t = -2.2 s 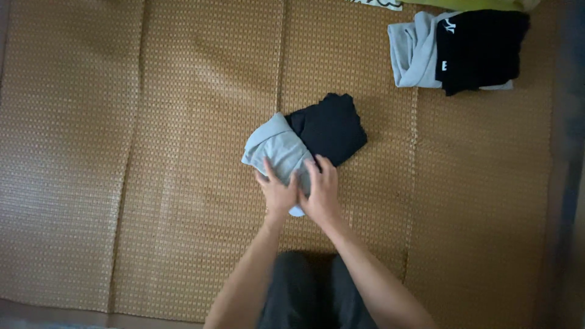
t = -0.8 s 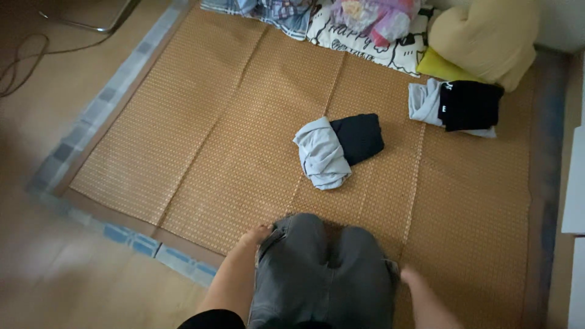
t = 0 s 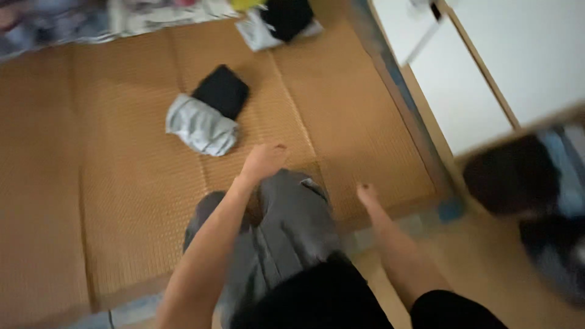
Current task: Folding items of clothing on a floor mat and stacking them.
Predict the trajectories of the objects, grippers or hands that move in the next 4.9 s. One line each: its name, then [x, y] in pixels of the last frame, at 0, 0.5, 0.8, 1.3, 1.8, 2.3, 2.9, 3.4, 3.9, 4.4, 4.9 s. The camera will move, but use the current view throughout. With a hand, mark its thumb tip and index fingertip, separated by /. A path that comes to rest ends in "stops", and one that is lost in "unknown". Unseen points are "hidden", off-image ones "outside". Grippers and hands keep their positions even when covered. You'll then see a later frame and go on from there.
woven bamboo mat: [174, 151] [174, 151] [174, 151] [174, 151] [263, 131] [249, 137] [252, 150] [245, 152] [250, 159] [240, 166] [238, 167]
left hand: [286, 155]/[285, 152] [328, 208]/[337, 181] [330, 208]/[346, 179] [338, 208]/[332, 197] [358, 211]/[353, 209] [371, 197]/[367, 196] [308, 218]/[305, 217] [324, 210]/[321, 211] [336, 210]/[333, 209] [269, 243]/[267, 221] [269, 242]/[270, 233]
right hand: [359, 185]/[365, 188] [328, 226]/[348, 199] [340, 213]/[353, 186] [413, 193]/[430, 199] [437, 184]/[434, 190] [453, 171]/[454, 177] [447, 165]/[462, 173] [439, 162]/[452, 160] [420, 152]/[436, 143] [309, 228]/[296, 206] [311, 213]/[309, 214]

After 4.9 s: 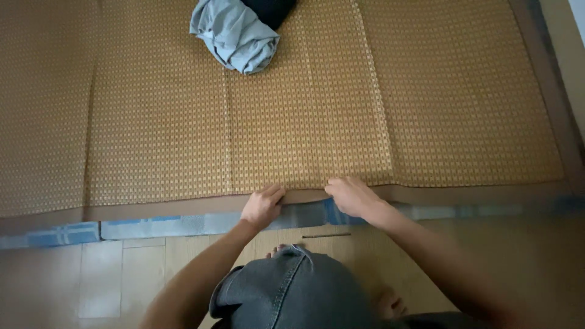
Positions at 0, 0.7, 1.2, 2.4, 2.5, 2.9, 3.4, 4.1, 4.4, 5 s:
light grey folded garment: [235, 35] [235, 35] [235, 35] [235, 35] [235, 35] [235, 35] [235, 35] [235, 35] [235, 35] [185, 6]
woven bamboo mat: [274, 105] [286, 103] [281, 113] [274, 129] [272, 130] [207, 124] [235, 91] stops
left hand: [277, 205]/[282, 196] [319, 204]/[321, 197] [310, 219]/[307, 212] [197, 250]/[186, 219] [177, 258]/[172, 231] [113, 230]/[102, 221] [66, 191]/[48, 196] [64, 195]/[47, 196] [69, 179]/[43, 180] [213, 41]/[185, 31]
right hand: [338, 194]/[335, 195] [338, 201]/[333, 196] [332, 212]/[341, 206] [220, 247]/[211, 225] [220, 238]/[215, 226] [223, 236]/[224, 233] [148, 219]/[141, 194] [139, 207]/[130, 190] [193, 165]/[194, 150] [235, 69]/[269, 59]

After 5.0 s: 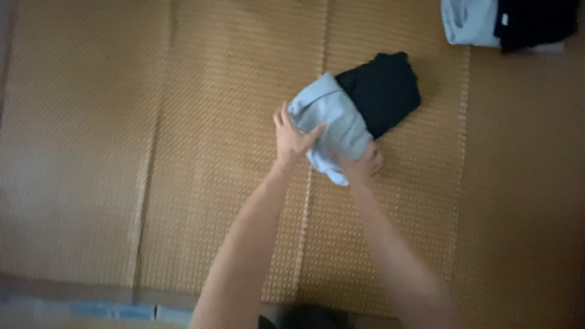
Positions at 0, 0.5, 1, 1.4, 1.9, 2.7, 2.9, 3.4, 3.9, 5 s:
light grey folded garment: [331, 126] [331, 126] [328, 132] [323, 138] [312, 141] [352, 127] [394, 67] outside [370, 5] [370, 5]
plain black folded garment: [381, 91] [381, 91] [381, 91] [381, 91] [381, 91] [381, 91] [381, 91] [381, 91] [377, 83] [415, 19]
left hand: [323, 128]/[284, 103] [326, 125]/[302, 92] [321, 126]/[301, 95] [321, 124]/[304, 93] [310, 124]/[296, 96] [369, 85]/[348, 78] [424, 12]/[391, 15] [421, 1]/outside [393, 45]/[371, 36] outside
right hand: [334, 150]/[372, 138] [319, 152]/[368, 135] [320, 152]/[370, 131] [315, 154]/[365, 137] [302, 149]/[355, 142] [412, 109]/[413, 90] [467, 29]/[482, 25] outside [418, 52]/[423, 55] outside

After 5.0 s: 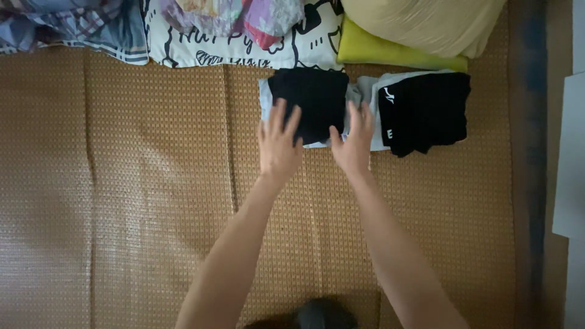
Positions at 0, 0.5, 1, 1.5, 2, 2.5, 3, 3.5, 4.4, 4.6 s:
left hand: [298, 138]/[289, 103] [308, 162]/[310, 125] [338, 187]/[343, 149] [278, 302]/[284, 289] outside outside outside outside outside outside
right hand: [330, 128]/[350, 103] [327, 140]/[332, 117] [335, 159]/[340, 149] [278, 291]/[286, 297] outside outside outside outside outside outside

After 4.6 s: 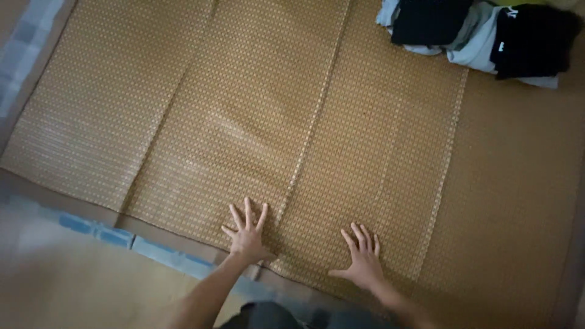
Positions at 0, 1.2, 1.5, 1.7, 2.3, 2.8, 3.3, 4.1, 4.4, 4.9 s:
blue plaid mattress: [26, 50] [26, 50] [26, 50] [26, 50] [26, 50] [26, 50] [26, 50] [26, 50] [26, 50] outside

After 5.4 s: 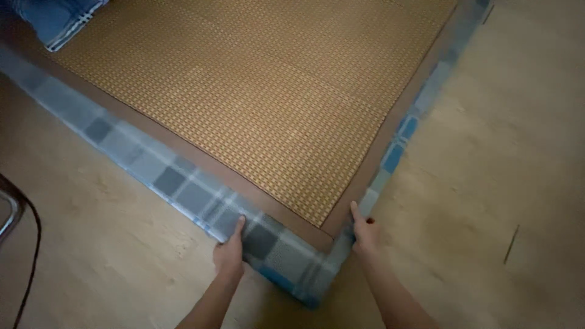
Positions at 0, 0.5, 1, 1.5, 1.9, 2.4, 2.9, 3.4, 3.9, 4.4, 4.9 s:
woven bamboo mat: [261, 87] [266, 93] [270, 90] [264, 88] [262, 95] [258, 100] [258, 100] [258, 100] [263, 106] [259, 74] [232, 21]
left hand: [243, 219]/[227, 239] [239, 217]/[223, 239] [240, 223]/[225, 243] [237, 222]/[223, 240] [242, 216]/[229, 228] [240, 220]/[216, 235] [297, 231]/[293, 204] [304, 238]/[292, 204] [315, 246]/[310, 215] [282, 234]/[282, 209] [276, 217]/[274, 209]
right hand: [354, 203]/[364, 215] [354, 202]/[366, 211] [354, 205]/[367, 214] [358, 207]/[367, 201] [358, 201]/[363, 192] [352, 203]/[358, 198] [322, 215]/[331, 193] [350, 205]/[376, 202] [324, 208]/[332, 197] [292, 234]/[291, 208] [274, 208]/[275, 209]

